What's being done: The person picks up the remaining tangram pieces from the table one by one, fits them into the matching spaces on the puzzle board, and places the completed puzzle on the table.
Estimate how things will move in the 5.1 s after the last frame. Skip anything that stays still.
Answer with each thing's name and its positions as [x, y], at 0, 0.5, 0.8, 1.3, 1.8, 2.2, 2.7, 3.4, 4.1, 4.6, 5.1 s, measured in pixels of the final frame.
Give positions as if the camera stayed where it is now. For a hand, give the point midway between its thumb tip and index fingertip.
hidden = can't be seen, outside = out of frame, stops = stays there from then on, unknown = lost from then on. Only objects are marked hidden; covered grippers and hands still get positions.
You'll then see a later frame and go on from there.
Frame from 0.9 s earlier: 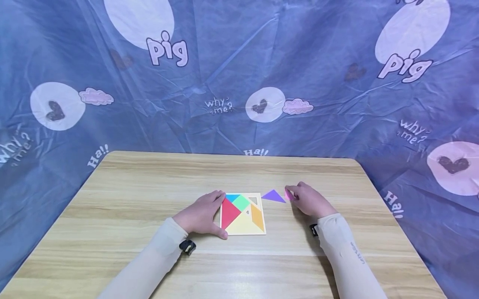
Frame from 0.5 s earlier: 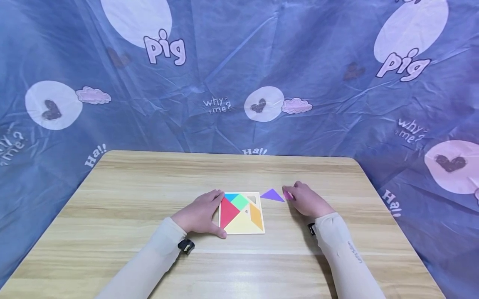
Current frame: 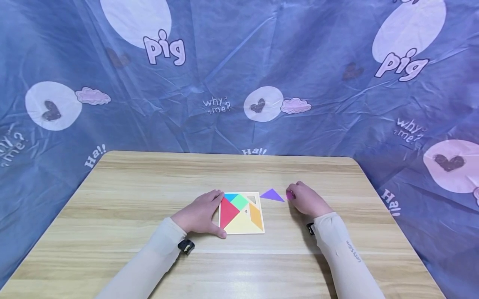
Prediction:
small pink triangle tangram piece: [290, 194] [291, 196] [290, 197] [290, 197] [290, 201] [290, 200] [283, 194] [248, 210] stops
right hand: [296, 198] [297, 198] [298, 198] [297, 198] [297, 196] [296, 194] [287, 189] [255, 206] [253, 209] [253, 210] [254, 214]

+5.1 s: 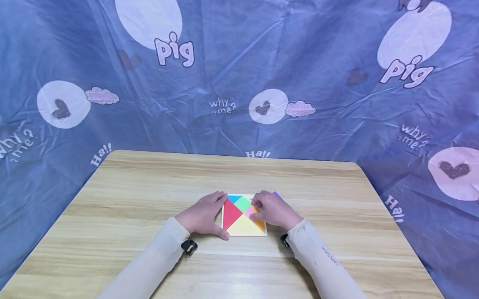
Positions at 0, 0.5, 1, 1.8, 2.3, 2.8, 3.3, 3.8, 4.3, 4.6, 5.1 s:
purple triangle tangram piece: [276, 194] [276, 194] [272, 196] [275, 198] [278, 198] [263, 194] [258, 198] stops
right hand: [256, 214] [257, 212] [281, 197] [284, 201] [289, 195] [274, 193] [266, 197] [265, 197] [265, 199] [263, 202] [263, 206]

